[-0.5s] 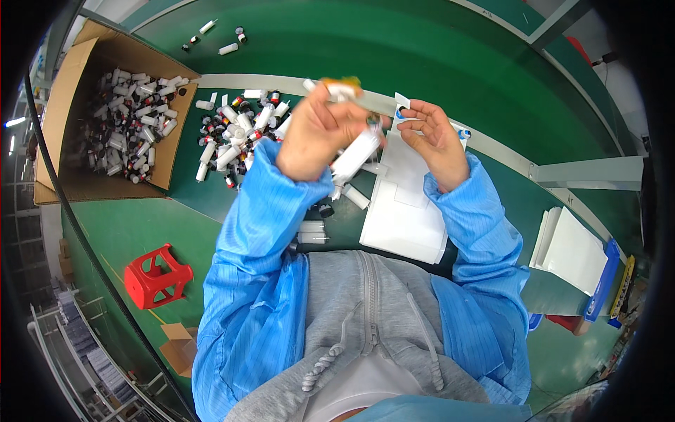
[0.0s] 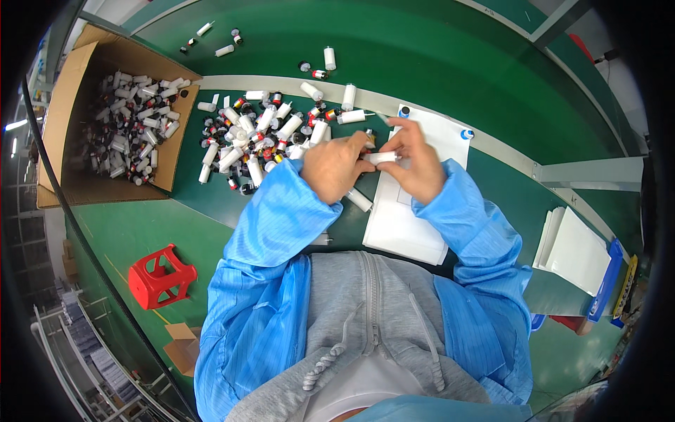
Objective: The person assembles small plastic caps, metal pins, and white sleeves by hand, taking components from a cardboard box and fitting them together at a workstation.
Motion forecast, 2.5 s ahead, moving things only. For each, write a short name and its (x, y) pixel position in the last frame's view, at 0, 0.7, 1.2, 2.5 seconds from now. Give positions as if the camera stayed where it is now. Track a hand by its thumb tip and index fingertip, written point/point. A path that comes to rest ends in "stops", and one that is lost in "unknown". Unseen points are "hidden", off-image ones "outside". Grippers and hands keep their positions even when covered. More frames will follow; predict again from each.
white plastic sleeve: (381, 157) (397, 152) (397, 140) hidden
small black cap: (370, 133) (363, 146) (380, 177) hidden
small flat white strip: (383, 118) (410, 99) (416, 88) hidden
left hand: (364, 163)/(363, 144) (364, 158)/(359, 141) (375, 181)/(390, 163) (358, 149)/(358, 119)
right hand: (381, 172)/(385, 126) (399, 157)/(421, 103) (404, 144)/(426, 95) (390, 161)/(383, 142)

